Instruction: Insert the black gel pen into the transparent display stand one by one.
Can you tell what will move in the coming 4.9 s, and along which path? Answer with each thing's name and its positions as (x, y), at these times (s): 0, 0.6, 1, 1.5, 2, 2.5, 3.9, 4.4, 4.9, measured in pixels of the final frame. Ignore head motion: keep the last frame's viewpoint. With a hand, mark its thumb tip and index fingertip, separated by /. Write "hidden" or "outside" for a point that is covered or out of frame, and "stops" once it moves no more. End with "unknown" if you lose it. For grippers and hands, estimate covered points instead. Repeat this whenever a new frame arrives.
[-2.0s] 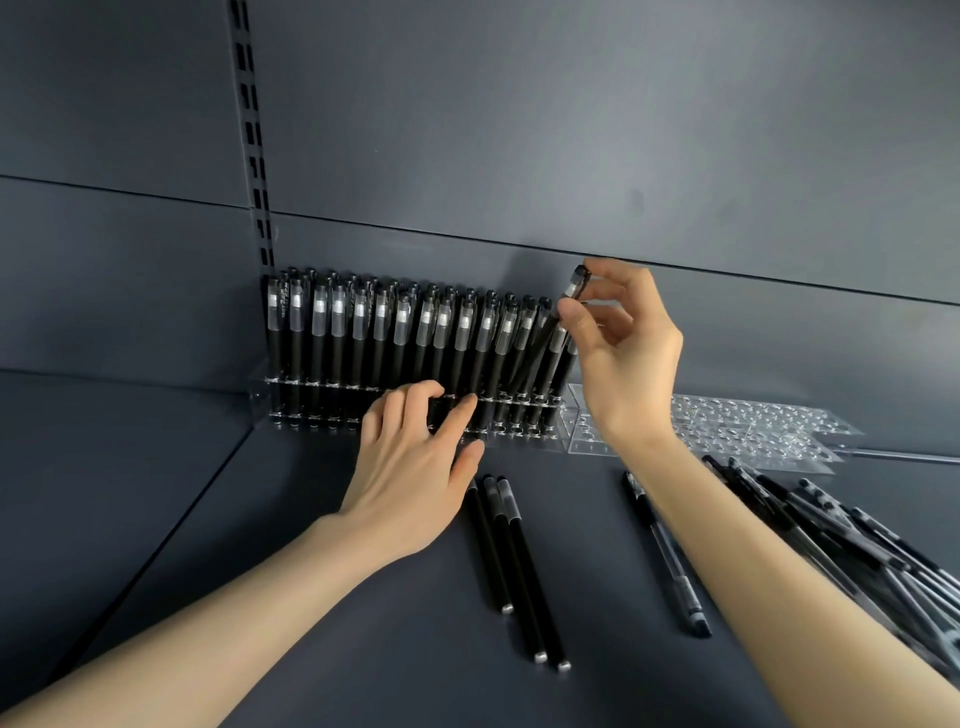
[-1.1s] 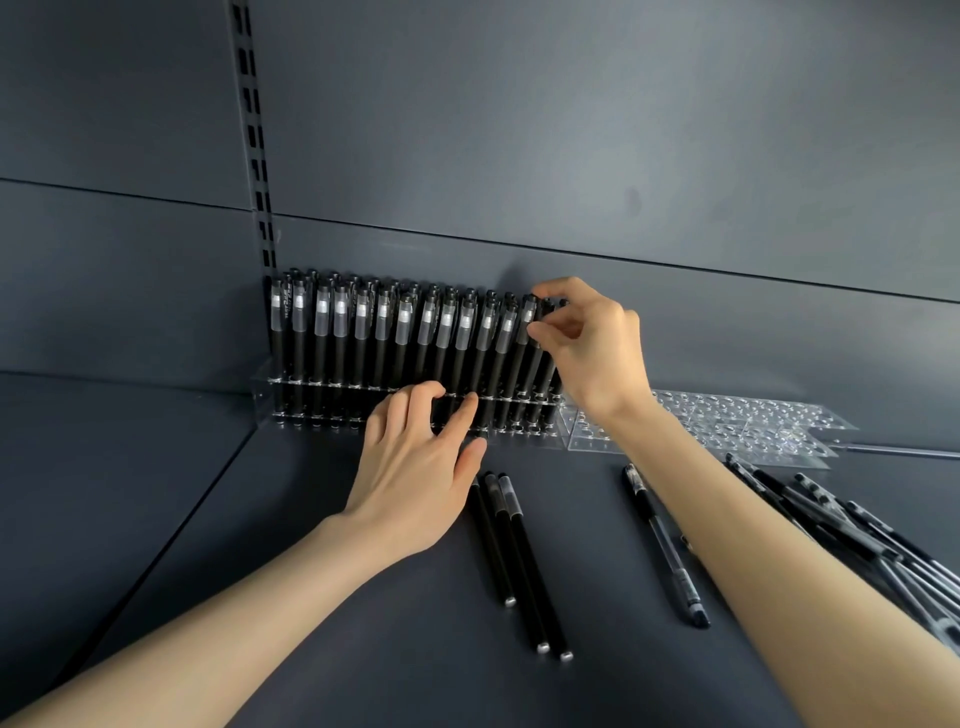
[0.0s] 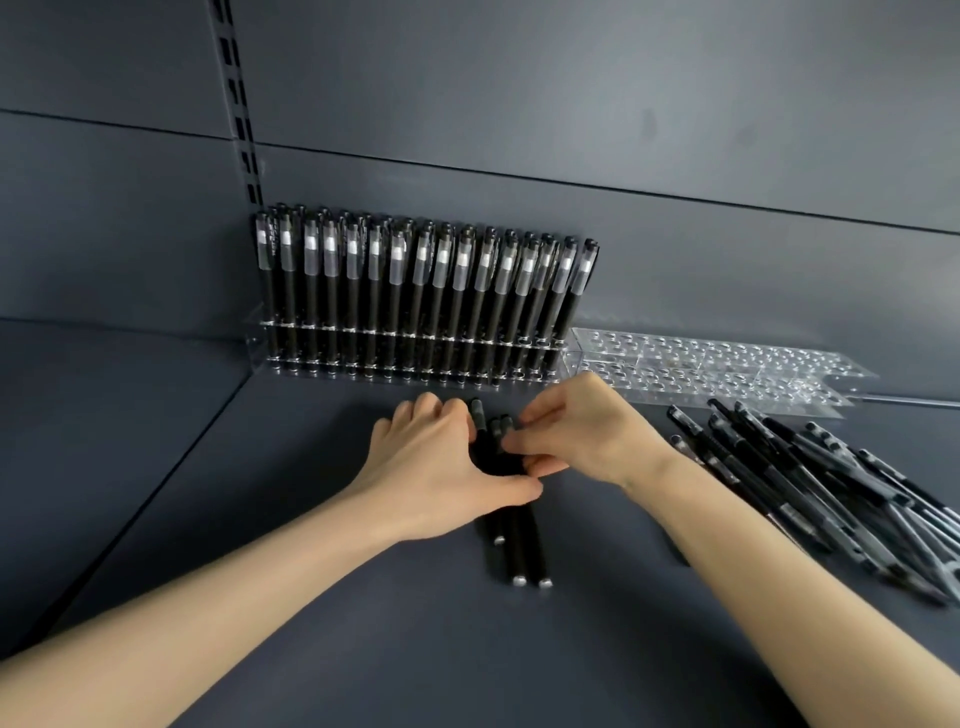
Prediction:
black gel pen: (528, 507) (467, 457) (500, 388) (585, 265) (535, 299) (534, 309) (537, 308) hidden hidden
black gel pen: (509, 507) (446, 457) (476, 398) (489, 314) (491, 326) (486, 329) (554, 305) (566, 306) (566, 306)
black gel pen: (487, 471) (431, 458) (457, 398) (471, 320) (472, 331) (465, 338) (483, 330) (505, 343) (562, 313)
left hand: (544, 483)/(477, 434) (490, 426)/(451, 448) (491, 385)/(504, 402) (502, 301)/(485, 340) (495, 307)/(501, 336) (488, 309)/(499, 339) (497, 321)/(494, 354) (522, 338)/(516, 370) (533, 368)/(532, 348)
right hand: (505, 448)/(517, 435) (491, 407)/(506, 377) (523, 347)/(526, 297) (592, 229)/(629, 182) (544, 258)/(548, 220) (556, 273)/(553, 244) (568, 266)/(572, 232) (563, 269)/(570, 259) (580, 273)/(600, 235)

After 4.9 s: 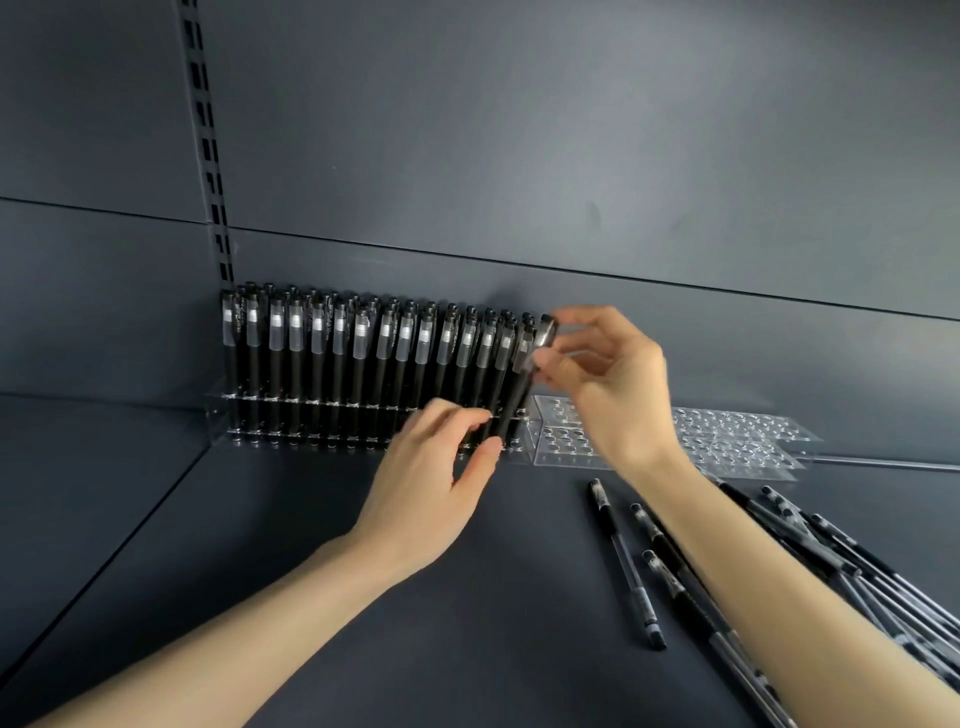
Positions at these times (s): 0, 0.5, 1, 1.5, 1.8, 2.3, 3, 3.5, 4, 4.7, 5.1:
black gel pen: (518, 387) (555, 345) (530, 387) (526, 395) (526, 395) hidden hidden hidden hidden hidden hidden
clear-barrel black gel pen: hidden hidden hidden hidden hidden hidden hidden hidden (702, 513) (630, 328) (573, 355)
clear-barrel black gel pen: hidden hidden hidden hidden hidden hidden hidden hidden (706, 547) (558, 387) (537, 382)
clear-barrel black gel pen: hidden hidden hidden hidden hidden hidden hidden hidden (690, 576) (539, 405) (524, 407)
left hand: (491, 441)/(491, 419) (480, 470)/(470, 410) (481, 471)/(468, 414) (530, 486)/(510, 457) (656, 533)/(599, 506) (710, 554)/(635, 490) (668, 572)/(657, 565) (629, 584)/(646, 597) (747, 488)/(735, 496) (569, 366)/(564, 393) (548, 367)/(546, 394)
right hand: (533, 350)/(548, 318) (577, 308)/(588, 277) (547, 351)/(543, 324) (577, 367)/(569, 360) (672, 466)/(658, 460) (725, 546)/(688, 486) (726, 544)/(693, 493) (732, 547)/(698, 499) (751, 455)/(721, 429) (636, 300)/(667, 258) (577, 325)/(590, 293)

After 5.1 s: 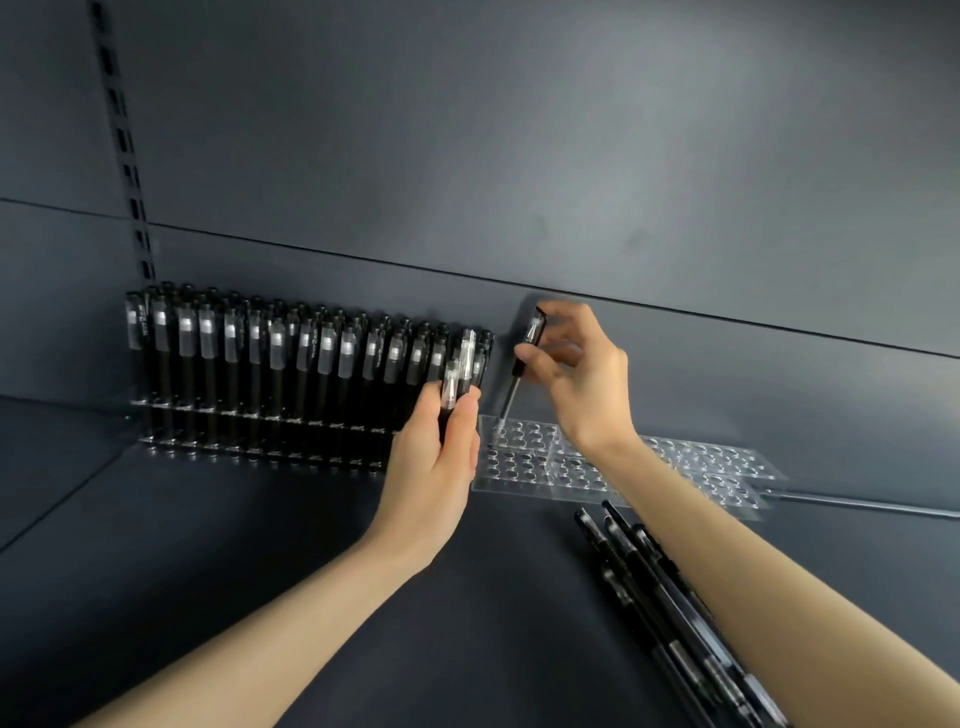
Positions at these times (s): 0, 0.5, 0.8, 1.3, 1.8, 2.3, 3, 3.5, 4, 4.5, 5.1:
clear-barrel black gel pen: (459, 405) (466, 409) (493, 413) (559, 380) (553, 360) (533, 382) (530, 396) stops
clear-barrel black gel pen: (444, 432) (448, 433) (471, 438) (459, 433) (471, 427) (483, 426) (510, 436) (551, 425) (574, 366) (548, 395) (546, 399)
left hand: (473, 389)/(472, 419) (484, 401)/(485, 421) (513, 411)/(505, 431) (496, 405)/(496, 432) (500, 408)/(481, 452) (496, 411)/(501, 435) (521, 429)/(534, 438) (554, 471)/(550, 459) (558, 500)/(541, 426) (558, 503)/(538, 430) (663, 567)/(613, 522)
right hand: (520, 343)/(536, 309) (526, 363)/(520, 328) (547, 349)/(543, 341) (589, 328)/(600, 312) (570, 309)/(585, 291) (538, 341)/(554, 321) (545, 370)/(551, 355) (558, 395)/(569, 348) (590, 336)/(614, 299) (566, 364)/(559, 332) (647, 439)/(638, 434)

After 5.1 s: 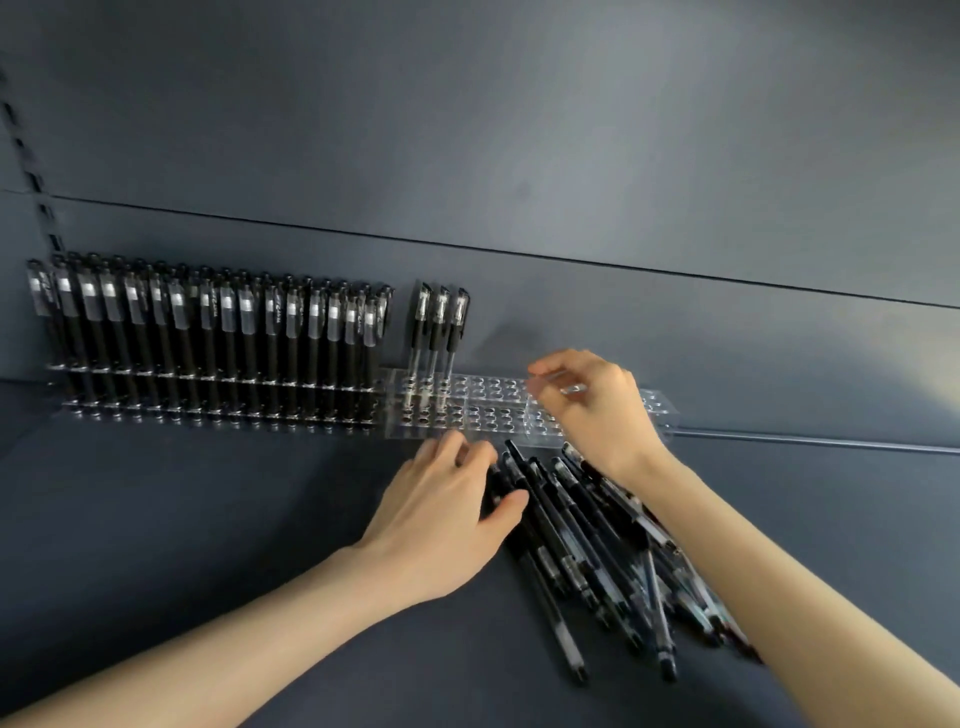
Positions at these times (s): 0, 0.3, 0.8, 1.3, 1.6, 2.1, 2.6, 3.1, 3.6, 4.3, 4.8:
clear-barrel black gel pen: hidden hidden hidden hidden (466, 584) (458, 571) (487, 402) (487, 353) (492, 309) (469, 342) (469, 352)
clear-barrel black gel pen: hidden hidden hidden hidden (459, 545) (473, 493) (491, 373) (465, 364) (418, 334) (414, 341) (431, 344)
left hand: (530, 484)/(501, 453) (584, 514)/(514, 468) (539, 536)/(490, 491) (533, 529)/(518, 531) (498, 541)/(490, 559) (510, 485)/(512, 504) (497, 390)/(509, 405) (464, 375)/(474, 386) (417, 343)/(429, 364) (414, 349)/(422, 375) (427, 359)/(438, 373)
right hand: (532, 378)/(525, 373) (576, 488)/(560, 454) (575, 508)/(561, 472) (566, 515)/(542, 464) (567, 517)/(540, 469) (574, 490)/(551, 451) (543, 338)/(535, 337) (505, 319)/(526, 296) (513, 281)/(521, 245) (480, 317)/(475, 282) (484, 306)/(485, 283)

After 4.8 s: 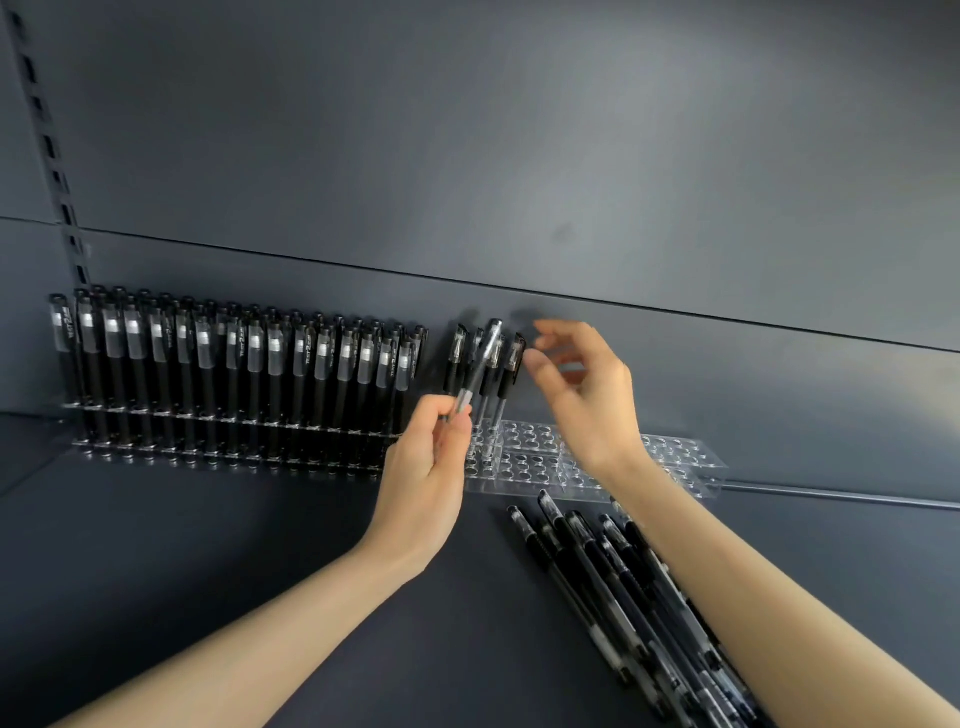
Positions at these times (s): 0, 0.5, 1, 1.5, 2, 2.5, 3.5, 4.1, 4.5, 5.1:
clear-barrel black gel pen: (468, 390) (547, 379) (537, 372) (522, 397) stops
clear-barrel black gel pen: hidden hidden hidden hidden hidden hidden (549, 534) (569, 407) (576, 356) (547, 383)
clear-barrel black gel pen: hidden hidden hidden hidden hidden hidden (517, 553) (521, 442) (492, 400) (487, 408)
left hand: (466, 408)/(476, 423) (503, 451)/(504, 425) (520, 483)/(515, 422) (520, 484)/(512, 423) (522, 483)/(515, 432) (630, 556)/(548, 523) (577, 540)/(558, 570) (574, 448)/(560, 452) (500, 397)/(505, 371) (493, 408)/(503, 428)
right hand: (526, 351)/(527, 328) (569, 328)/(585, 298) (551, 332)/(560, 308) (529, 360)/(533, 335) (542, 365)/(539, 336) (625, 507)/(611, 488) (650, 549)/(620, 494) (585, 372)/(593, 331) (585, 318)/(622, 294) (558, 356)/(563, 322)

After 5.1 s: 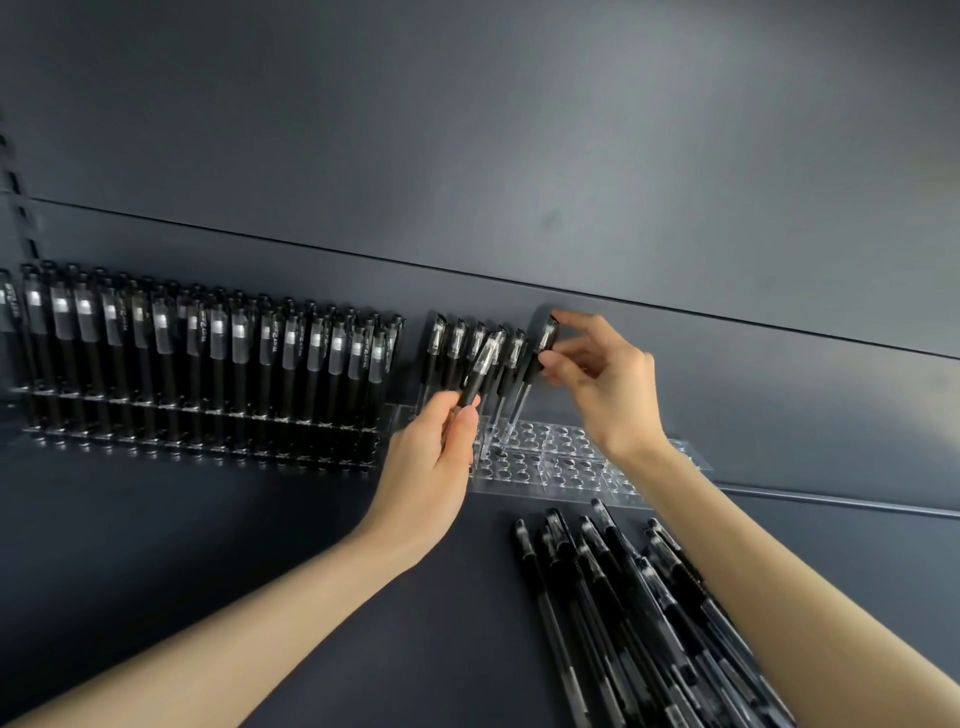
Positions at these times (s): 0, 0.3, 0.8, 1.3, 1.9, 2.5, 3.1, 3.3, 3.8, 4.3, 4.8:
clear-barrel black gel pen: (530, 378) (524, 383) (521, 397) (521, 397) (521, 397) (521, 397) (521, 397) (521, 397) (521, 397) (521, 397) hidden
clear-barrel black gel pen: (465, 402) (473, 405) (487, 412) (567, 389) (547, 379) (541, 393) (541, 401) stops
clear-barrel black gel pen: hidden hidden hidden hidden hidden hidden hidden hidden (570, 612) (646, 526) (601, 372)
small bunch of gel pens: hidden hidden hidden hidden hidden hidden hidden hidden (528, 618) (614, 586) (511, 415)
left hand: (470, 403)/(481, 425) (478, 411)/(486, 427) (482, 417)/(502, 433) (518, 464)/(516, 442) (522, 487)/(522, 418) (521, 491)/(518, 432) (622, 572)/(547, 530) (615, 594)/(543, 531) (550, 599)/(531, 596) (657, 542)/(693, 523) (530, 393)/(525, 419)
right hand: (542, 351)/(548, 315) (536, 356)/(534, 322) (554, 351)/(562, 335) (582, 342)/(600, 312) (561, 342)/(570, 309) (556, 366)/(556, 336) (617, 509)/(602, 487) (623, 572)/(594, 513) (623, 592)/(591, 523) (645, 458)/(639, 438) (622, 340)/(639, 292)

